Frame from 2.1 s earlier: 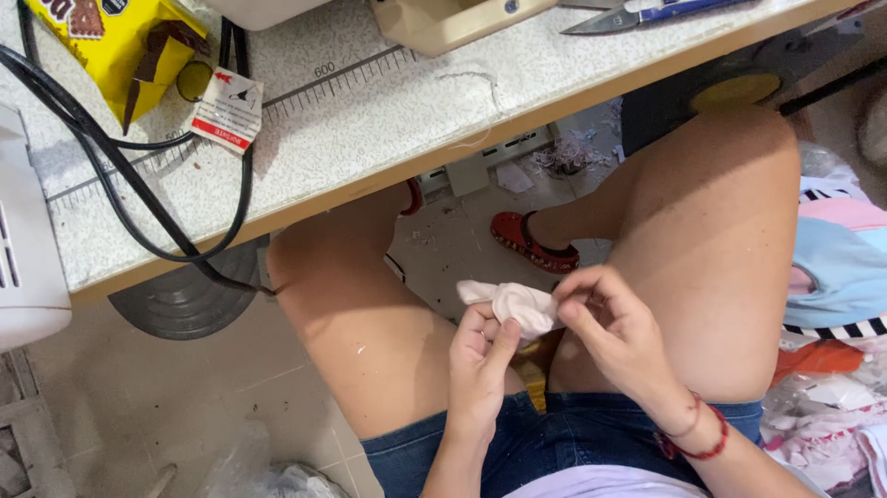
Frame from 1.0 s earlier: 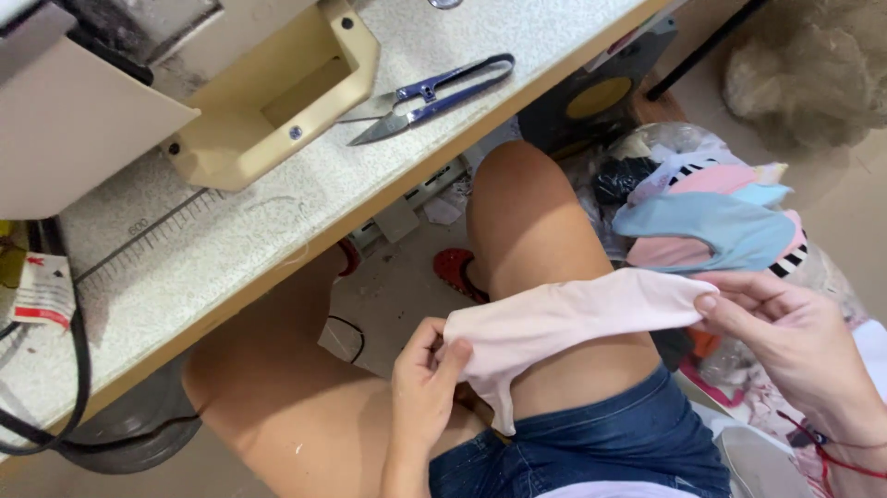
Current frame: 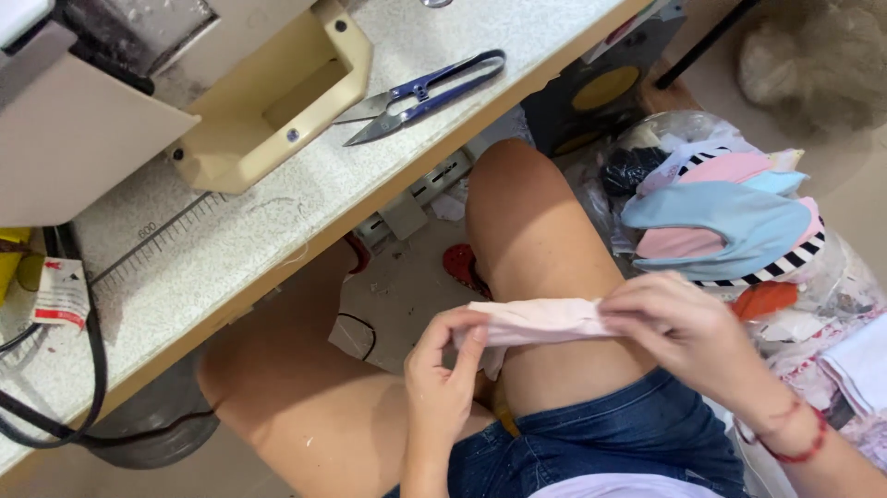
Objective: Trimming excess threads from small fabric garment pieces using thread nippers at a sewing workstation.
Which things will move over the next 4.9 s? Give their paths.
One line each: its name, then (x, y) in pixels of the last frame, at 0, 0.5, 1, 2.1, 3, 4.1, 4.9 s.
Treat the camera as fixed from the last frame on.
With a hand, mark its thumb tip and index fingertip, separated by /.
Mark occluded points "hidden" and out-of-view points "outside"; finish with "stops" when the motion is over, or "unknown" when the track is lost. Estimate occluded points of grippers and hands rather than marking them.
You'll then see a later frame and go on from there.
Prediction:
pale pink fabric bib: (543, 321) (536, 325) (543, 325) (598, 337) (551, 337) (586, 339) (590, 333)
left hand: (478, 327)/(487, 322) (462, 332)/(456, 337) (472, 326)/(478, 341) (540, 356)/(524, 334) (522, 376)/(502, 347) (518, 369)/(518, 340) (532, 369)/(518, 372)
right hand: (608, 327)/(603, 313) (610, 334)/(606, 317) (600, 332)/(605, 315) (702, 223)/(714, 215) (570, 327)/(557, 290) (706, 364)/(723, 342) (649, 379)/(683, 345)

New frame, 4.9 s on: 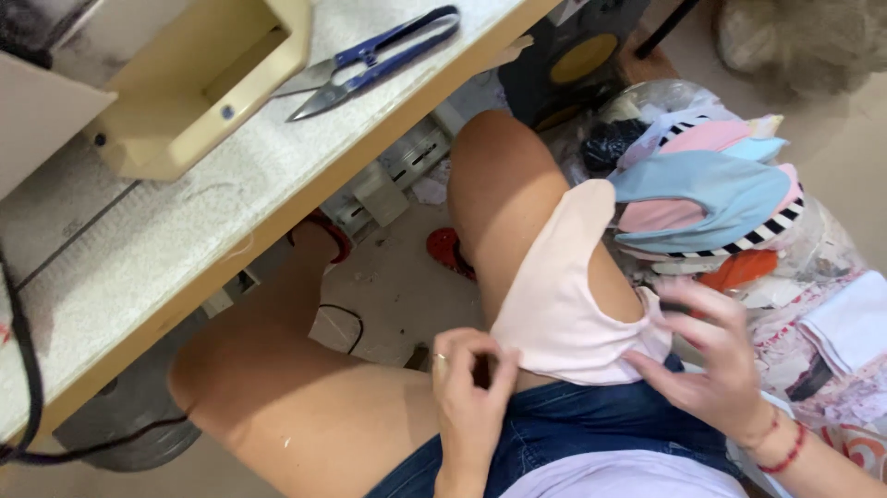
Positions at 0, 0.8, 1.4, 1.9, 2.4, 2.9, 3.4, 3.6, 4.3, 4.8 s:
pale pink fabric bib: (568, 311) (589, 319) (600, 335) (589, 318) (578, 327) (578, 331) (592, 335) (603, 341) (560, 366) (561, 357)
left hand: (511, 351)/(496, 354) (552, 352)/(562, 376) (589, 321)/(533, 250) (545, 244)/(533, 253) (534, 266)/(516, 249) (532, 272)/(522, 256) (577, 238)/(580, 231) (581, 254)/(561, 214) (524, 332)/(497, 318) (454, 328)/(442, 325)
right hand: (629, 354)/(661, 318) (716, 383)/(699, 353) (613, 205)/(598, 189) (623, 172)/(625, 164) (622, 194)/(647, 194) (624, 194)/(649, 191) (601, 253)/(601, 196) (600, 249)/(596, 238) (534, 319)/(541, 301) (551, 300)/(557, 276)

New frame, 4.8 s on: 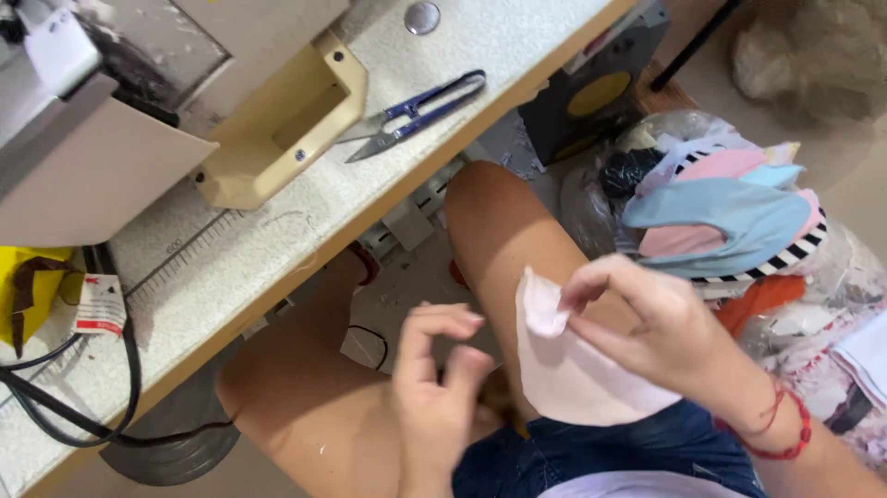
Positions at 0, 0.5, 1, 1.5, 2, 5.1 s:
pale pink fabric bib: (575, 371) (568, 383) (581, 378) (570, 345) (576, 343) (732, 267)
cream fabric piece: outside outside outside outside outside (546, 160)
left hand: (478, 343)/(468, 340) (542, 341)/(541, 340) (565, 342)/(543, 299) (541, 268)/(522, 266) (545, 285)/(497, 237) unknown
right hand: (566, 320)/(570, 298) (556, 348)/(544, 308) (576, 318)/(572, 317) (618, 205)/(624, 192) (551, 223)/(533, 223) (703, 336)/(685, 223)

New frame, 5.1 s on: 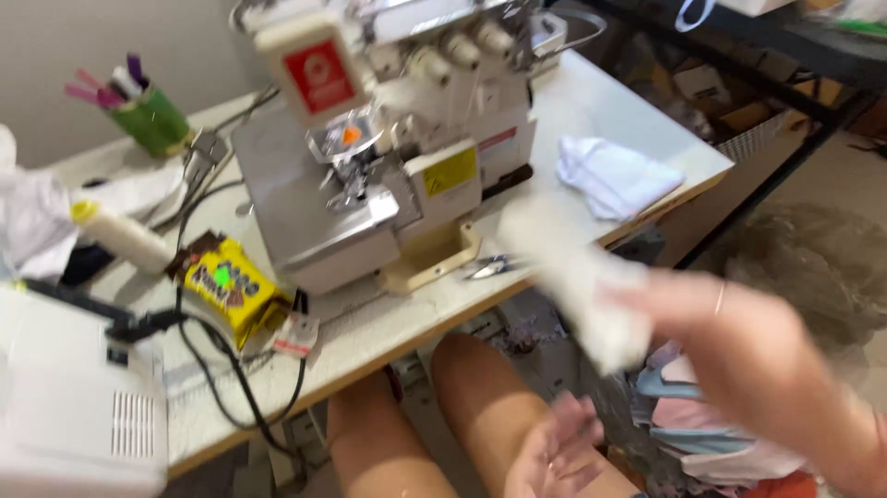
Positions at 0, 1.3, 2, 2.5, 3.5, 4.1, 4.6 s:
cream fabric piece: (579, 279) (515, 446) (528, 434) (533, 436) (520, 450) (532, 463) (535, 454)
right hand: (635, 338)/(623, 292) outside (546, 432)/(540, 402) (542, 428)/(544, 408) unknown

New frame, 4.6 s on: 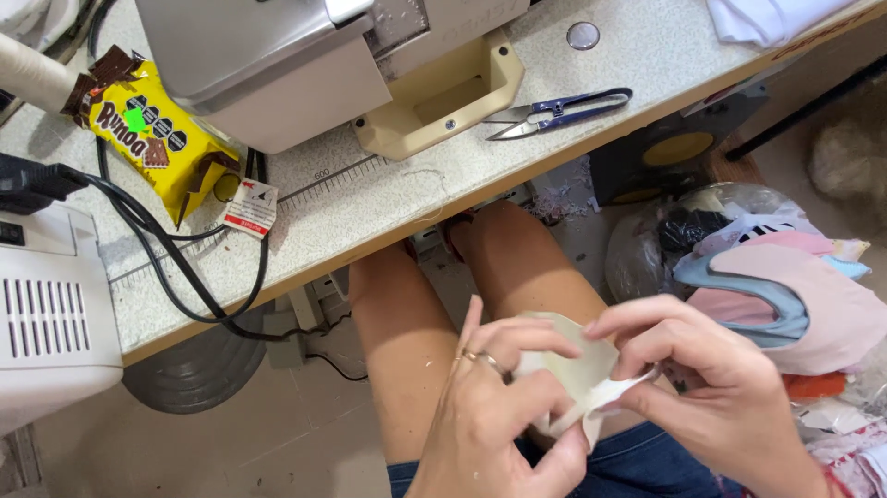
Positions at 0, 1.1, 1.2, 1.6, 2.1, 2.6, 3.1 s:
cream fabric piece: (575, 376) (582, 356) (581, 355) (580, 353) (602, 353) (607, 333) (574, 381)
left hand: (576, 418)/(551, 424) (593, 462)/(582, 437) (590, 460)/(580, 439) (555, 257)/(523, 265) (609, 268)/(580, 261) (580, 286)/(561, 283) (556, 354)/(571, 330)
right hand: (602, 385)/(619, 387) (663, 329)/(635, 351) (664, 331)/(637, 352) (606, 311)/(597, 309) (609, 414)/(589, 389) (727, 415)/(626, 434) (588, 377)/(594, 367)

